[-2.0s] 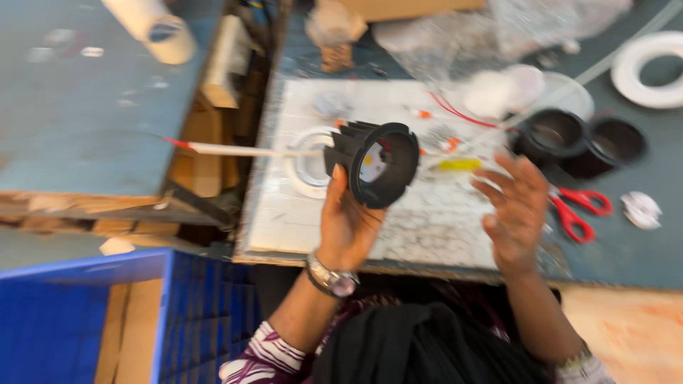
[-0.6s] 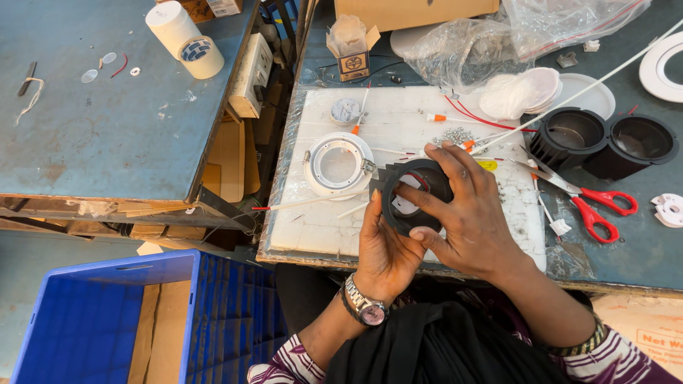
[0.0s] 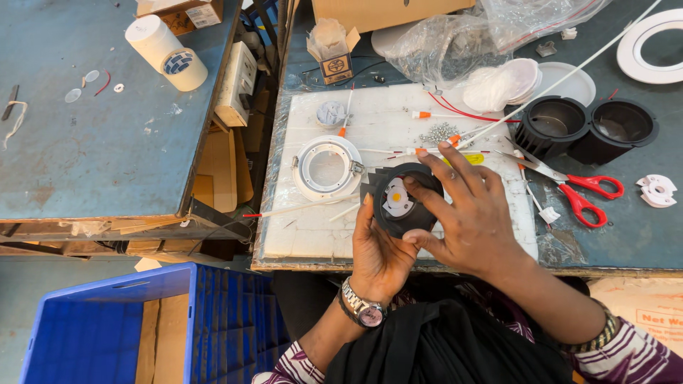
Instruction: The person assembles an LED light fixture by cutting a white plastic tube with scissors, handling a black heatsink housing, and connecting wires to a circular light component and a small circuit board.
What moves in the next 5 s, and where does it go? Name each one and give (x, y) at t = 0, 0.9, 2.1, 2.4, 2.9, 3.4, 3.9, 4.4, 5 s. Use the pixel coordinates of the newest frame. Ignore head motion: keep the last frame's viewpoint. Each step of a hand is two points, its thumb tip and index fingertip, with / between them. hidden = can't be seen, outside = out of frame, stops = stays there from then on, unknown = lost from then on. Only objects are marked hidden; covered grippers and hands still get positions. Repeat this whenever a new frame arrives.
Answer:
black heatsink housing with wires: (403, 199) (406, 171) (408, 172) (409, 190) (407, 198) (412, 200) (416, 207) (410, 202) (412, 203)
short white tube sleeve: (306, 207) (430, 209) (420, 213) (313, 200) (314, 204) (318, 206) (332, 192) (322, 201) (325, 199)
left hand: (367, 196)/(398, 181) (419, 194)/(400, 153) (421, 192)/(396, 149) (371, 185)/(403, 175) (371, 193)/(400, 187) (384, 201)/(413, 197) (379, 198)/(415, 190) (372, 198)/(409, 187) (371, 199)/(410, 190)
right hand: (401, 236)/(410, 183) (473, 273)/(473, 292) (474, 296)/(466, 299) (508, 273)/(481, 267) (407, 233)/(408, 183) (405, 253)/(412, 182) (426, 240)/(429, 192) (426, 261)/(429, 199) (479, 261)/(488, 210)

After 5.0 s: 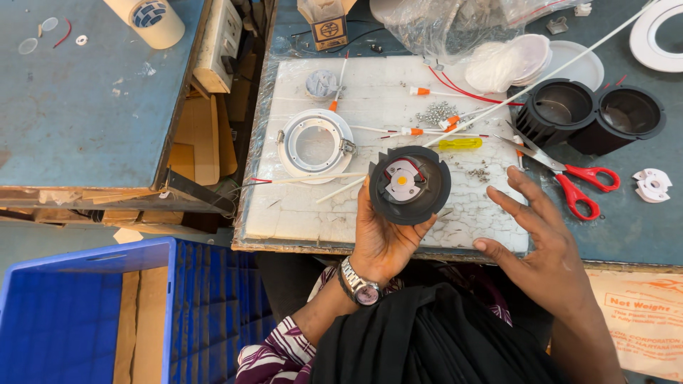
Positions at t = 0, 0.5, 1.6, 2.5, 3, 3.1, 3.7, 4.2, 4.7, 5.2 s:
black heatsink housing with wires: (409, 183) (427, 157) (395, 104) (412, 82) (396, 40) (347, 17) (412, 44) (390, 65) stops
short white tube sleeve: (315, 177) (385, 181) (426, 163) (469, 167) (494, 217) (521, 231) outside (516, 236) (448, 229) (464, 252)
long white plastic tube: (502, 105) (502, 105) (502, 105) (502, 105) (502, 105) (502, 105) (502, 105) (495, 128) (477, 166) (469, 228)
left hand: (366, 177)/(407, 169) (422, 180)/(396, 133) (409, 139)/(414, 98) (390, 87)/(423, 70) (375, 63)/(423, 52) (325, 26)/outside (424, 70)/(393, 1) (383, 175)/(374, 176) (459, 181)/(477, 176) (471, 224)/(486, 217)
right hand: (477, 245)/(490, 192) (488, 242)/(483, 208) (461, 218)/(435, 212) (493, 232)/(472, 234) (503, 215)/(480, 224) (532, 239)/(510, 247) outside (512, 248)/(513, 224) (450, 215)/(480, 172) (467, 238)/(505, 197)

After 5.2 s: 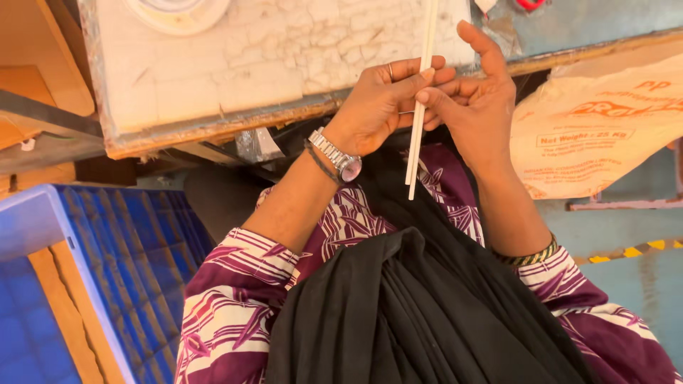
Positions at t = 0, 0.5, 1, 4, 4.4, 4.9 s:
short white tube sleeve: (420, 112) (415, 122) (411, 119) (233, 201) (226, 226) (218, 257)
long white plastic tube: (426, 48) (408, 71) (407, 77) (323, 29) (288, 81) (270, 119)
red-handled scissors: (527, 4) hidden hidden outside (509, 114) (316, 195)
left hand: (425, 71)/(440, 65) (411, 78)/(425, 65) (411, 91)/(426, 74) (279, 147)/(287, 157) (270, 169)/(281, 179) (263, 200)/(279, 206)
right hand: (423, 91)/(461, 28) (417, 214)/(418, 174) (403, 207)/(398, 180) (563, 8)/outside (482, 176)/(487, 163) (361, 226)/(370, 221)

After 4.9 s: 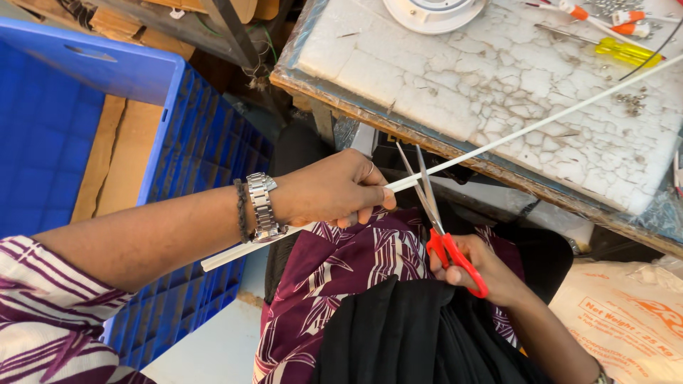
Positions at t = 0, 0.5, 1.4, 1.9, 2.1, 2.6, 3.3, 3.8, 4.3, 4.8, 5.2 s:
short white tube sleeve: (309, 222) (299, 224) (299, 226) (298, 225) (299, 225) (296, 220) (315, 212) (374, 183) (424, 159) (466, 139) (460, 176)
long white plastic tube: (486, 148) (475, 150) (478, 148) (478, 147) (480, 145) (481, 139) (577, 110) (577, 110) (608, 108) (602, 106) (571, 110)
short white tube piece: hidden hidden hidden hidden hidden hidden (329, 217) (422, 153) (524, 83) stops
red-handled scissors: (438, 227) (426, 222) (421, 220) (420, 219) (419, 218) (416, 221) (421, 223) (495, 226) (490, 220) (524, 240) (511, 235)
left hand: (383, 200)/(387, 212) (374, 199)/(380, 211) (375, 200)/(378, 213) (376, 200)/(377, 213) (376, 198)/(377, 211) (373, 194)/(373, 209) (383, 198)/(378, 211) (547, 63)/(513, 68) (546, 128)/(529, 119) (523, 122)/(527, 114) (505, 139)/(525, 110)
right hand: (448, 278)/(440, 273) (432, 269)/(429, 265) (418, 268)/(423, 264) (418, 267)/(422, 263) (419, 267)/(423, 265) (420, 268)/(424, 268) (428, 270)/(415, 265) (504, 275)/(443, 251) (497, 261)/(437, 248) (464, 260)/(470, 234) (445, 225)/(473, 202)

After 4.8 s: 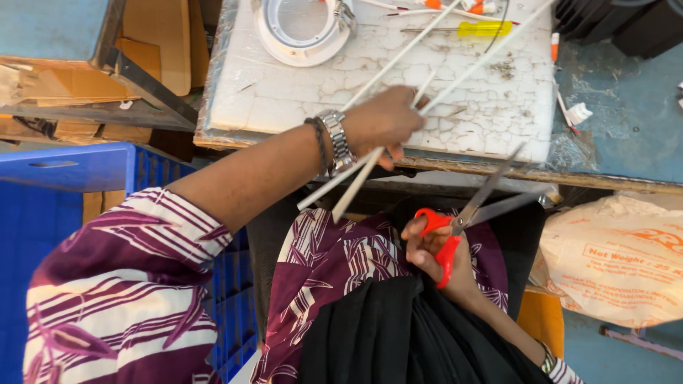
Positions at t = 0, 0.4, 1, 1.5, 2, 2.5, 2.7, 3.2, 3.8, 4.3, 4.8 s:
short white tube sleeve: (382, 147) (389, 180) (404, 194) (417, 163) (412, 156) (418, 161) (419, 163) (428, 154) (428, 183) (435, 192) (442, 170)
long white plastic tube: (438, 98) (418, 108) (434, 124) (413, 144) (409, 148) (413, 159) (414, 161) (425, 150) (479, 104) (502, 102) (446, 154)
red-handled scissors: (460, 222) (437, 222) (460, 220) (433, 308) (436, 311) (428, 319) (428, 319) (481, 268) (470, 253) (461, 266) (480, 252)
left hand: (421, 119)/(426, 110) (411, 138)/(424, 107) (411, 177)/(421, 181) (426, 155)/(434, 142) (417, 179)/(425, 168) (422, 181)/(431, 150) (422, 184)/(431, 151) (429, 180)/(440, 157) (443, 165)/(447, 174) (480, 123)/(486, 132) (484, 108)/(493, 113)
right hand: (412, 256)/(415, 230) (379, 230)/(399, 202) (393, 233)/(409, 219) (381, 267)/(435, 241) (387, 260)/(434, 243) (386, 259)/(423, 252) (386, 258)/(423, 250) (412, 253)/(439, 240) (402, 260)/(427, 246) (400, 265)/(425, 254) (404, 249)/(428, 241)

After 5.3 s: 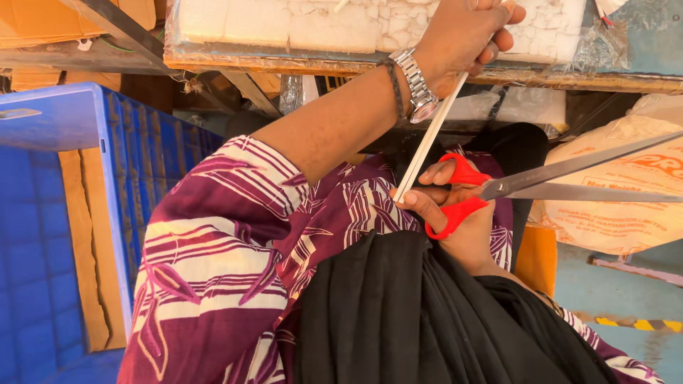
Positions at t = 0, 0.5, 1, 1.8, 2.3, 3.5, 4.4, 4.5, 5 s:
short white tube sleeve: (450, 101) (459, 108) (462, 109) (463, 115) (297, 142) (262, 174) (260, 176) stops
long white plastic tube: (464, 80) (472, 96) (476, 93) (512, 49) (437, 53) (406, 71) (407, 69) (406, 66) (400, 68)
red-handled scissors: (493, 190) (488, 190) (486, 193) (482, 201) (447, 180) (385, 145) (383, 146) (384, 146) (381, 154)
left hand: (507, 15)/(519, 18) (523, 11)/(540, 13) (523, 11)/(541, 11) (524, 24)/(539, 25) (384, 93)/(392, 108) (347, 117)/(358, 130) (350, 115)/(357, 133) (348, 112)/(357, 130) (346, 113)/(351, 129)
right hand: (409, 196)/(438, 180) (409, 195)/(436, 178) (408, 197)/(434, 180) (407, 203)/(434, 187) (449, 222)/(431, 215) (386, 190)/(395, 195) (383, 192)/(394, 196) (384, 193)/(397, 198) (385, 202)/(395, 208)

